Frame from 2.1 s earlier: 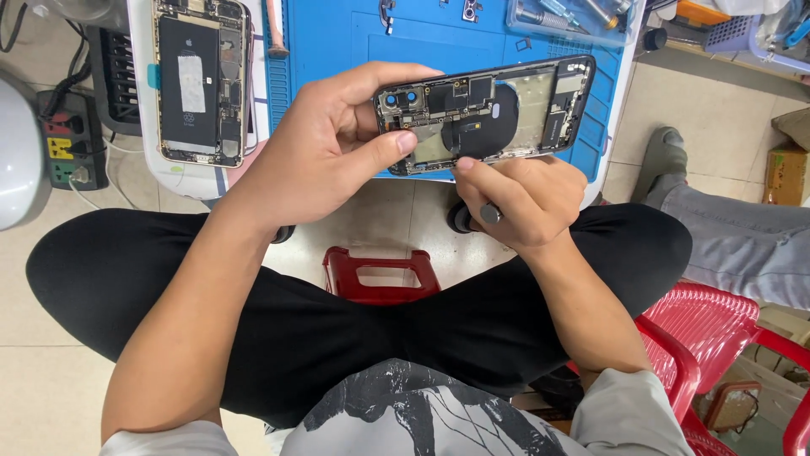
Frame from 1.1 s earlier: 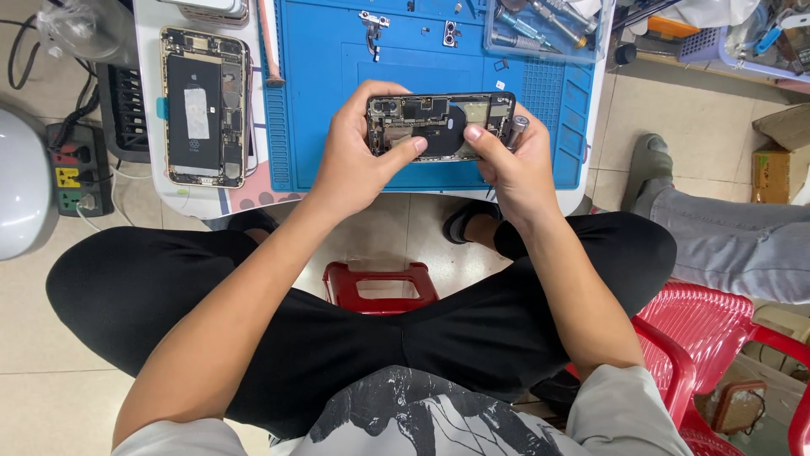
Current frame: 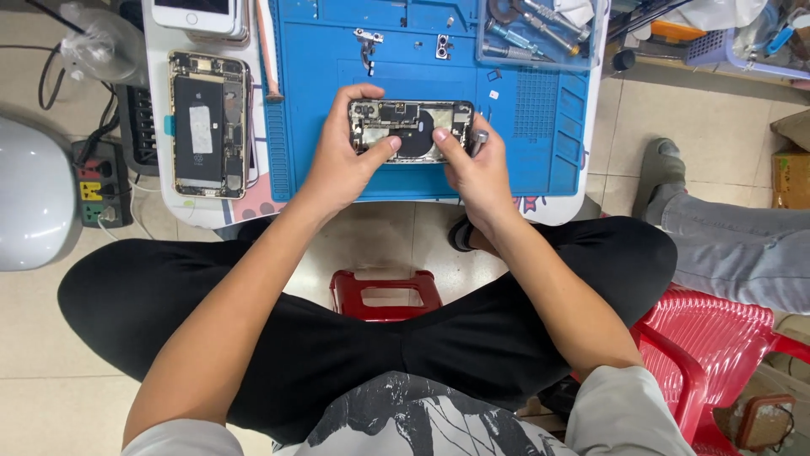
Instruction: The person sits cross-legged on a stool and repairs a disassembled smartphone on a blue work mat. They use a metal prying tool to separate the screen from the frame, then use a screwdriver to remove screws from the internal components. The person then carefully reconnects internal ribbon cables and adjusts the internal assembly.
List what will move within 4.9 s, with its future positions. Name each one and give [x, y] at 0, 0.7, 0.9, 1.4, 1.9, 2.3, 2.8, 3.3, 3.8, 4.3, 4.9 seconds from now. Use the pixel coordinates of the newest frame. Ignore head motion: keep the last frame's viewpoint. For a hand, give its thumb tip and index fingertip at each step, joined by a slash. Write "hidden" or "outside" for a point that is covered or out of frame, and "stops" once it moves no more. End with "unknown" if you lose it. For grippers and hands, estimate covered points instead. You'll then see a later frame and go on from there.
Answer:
opened black phone chassis with charging coil: [411, 132] [401, 104] [409, 151] [397, 151] [391, 145] [396, 141] stops
silver precision screwdriver: [480, 141] [497, 124] [538, 95] [556, 31] [535, 25] [532, 32] stops
left hand: [396, 137]/[382, 97] [372, 115]/[374, 118] [388, 146]/[397, 150] [382, 131]/[383, 146] [382, 125]/[375, 100] [379, 120]/[366, 86] [377, 100]/[368, 80] [370, 59]/[360, 16] [371, 66]/[363, 36] [372, 65]/[357, 21] [376, 62]/[363, 26]
right hand: [437, 128]/[442, 127] [486, 100]/[466, 101] [585, 63]/[543, 58] [562, 26]/[562, 16] [550, 34]/[544, 21] [494, 73]/[488, 73] [442, 118]/[441, 108] [448, 117]/[447, 109] [426, 118]/[426, 107] [432, 132]/[426, 115] [416, 138]/[419, 103]

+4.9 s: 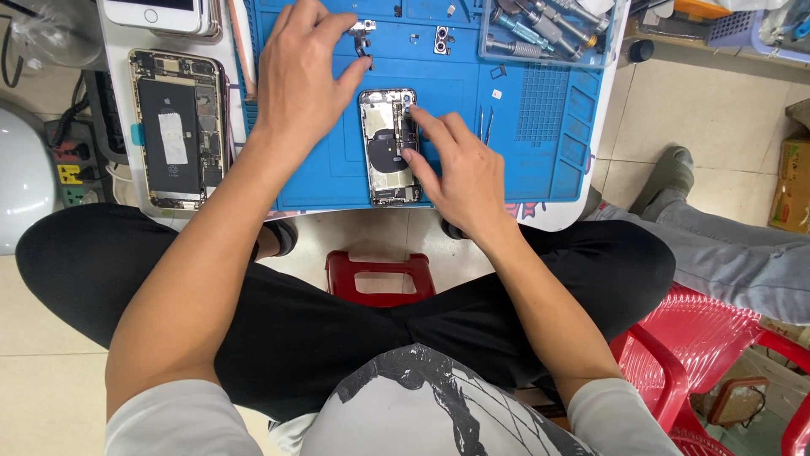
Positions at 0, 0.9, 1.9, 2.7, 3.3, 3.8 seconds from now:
small front camera module with flex cables: [362, 33] [361, 37] [348, 55] [374, 115] [380, 116] [380, 103]
left hand: [367, 56]/[351, 16] [354, 49]/[343, 29] [337, 46]/[337, 49] [363, 111]/[367, 110] [370, 123]/[371, 103] [371, 108]/[369, 88]
right hand: [409, 147]/[413, 108] [394, 125]/[397, 98] [406, 106]/[410, 85] [385, 112]/[384, 123] [391, 105]/[389, 119] [421, 80]/[417, 97]

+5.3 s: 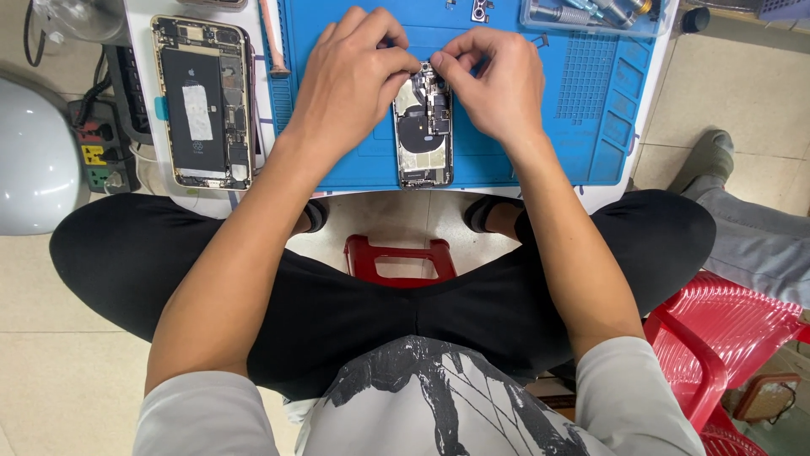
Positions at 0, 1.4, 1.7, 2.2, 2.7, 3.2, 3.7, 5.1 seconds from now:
left hand: [409, 73]/[417, 65] [405, 76]/[397, 77] [405, 74]/[392, 79] [408, 89]/[392, 79] [408, 81]/[396, 77] [402, 80]/[392, 79] [397, 76]/[389, 76] [408, 74]/[396, 67]
right hand: [436, 55]/[443, 67] [436, 62]/[444, 78] [435, 67]/[442, 78] [441, 77]/[438, 79] [435, 66]/[443, 78] [438, 72]/[440, 78] [437, 75]/[437, 78] [442, 65]/[433, 62]

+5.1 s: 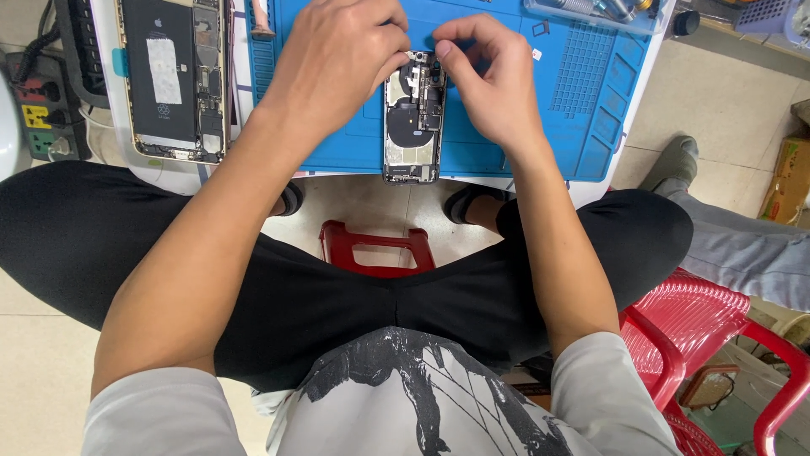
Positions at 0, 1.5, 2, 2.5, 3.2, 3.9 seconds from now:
right hand: [445, 44]/[435, 40] [436, 53]/[425, 44] [427, 59]/[422, 51] [427, 59]/[430, 63] [429, 60]/[426, 60] [428, 75]/[419, 59]

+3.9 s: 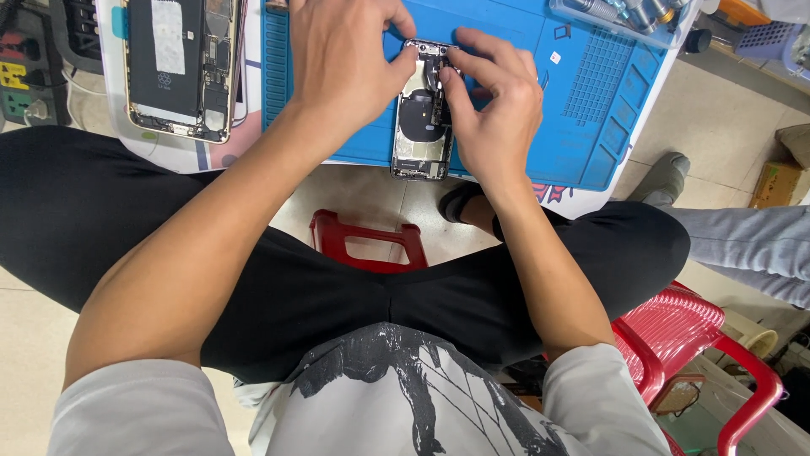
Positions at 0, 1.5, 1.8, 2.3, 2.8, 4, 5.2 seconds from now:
right hand: [449, 68]/[442, 51] [448, 58]/[449, 69] [449, 58]/[454, 42] [449, 52]/[450, 52] [448, 52]/[451, 52] [454, 50]/[450, 40] [453, 45]/[447, 46]

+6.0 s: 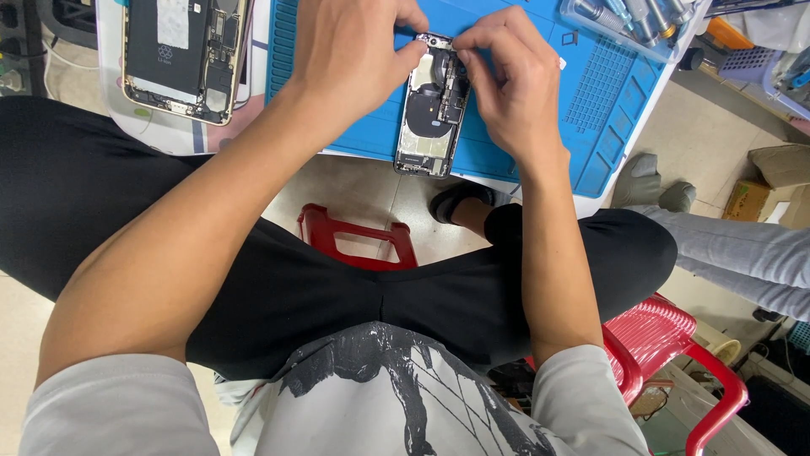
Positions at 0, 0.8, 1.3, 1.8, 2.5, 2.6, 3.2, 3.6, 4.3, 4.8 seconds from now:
left hand: [424, 38]/[415, 30] [427, 36]/[415, 31] [430, 33]/[417, 34] [429, 38]/[438, 49] [428, 42]/[427, 51] [424, 41]/[426, 54] [416, 26]/[408, 50] [402, 39]/[412, 55] [422, 32]/[421, 49] [431, 47]/[437, 33]
right hand: [466, 44]/[458, 50] [470, 41]/[459, 43] [470, 47]/[467, 53] [475, 52]/[467, 51] [462, 45]/[467, 46] [462, 44]/[468, 48] [462, 42]/[466, 50] [462, 42]/[465, 50] [466, 44]/[467, 46] [481, 43]/[473, 41]

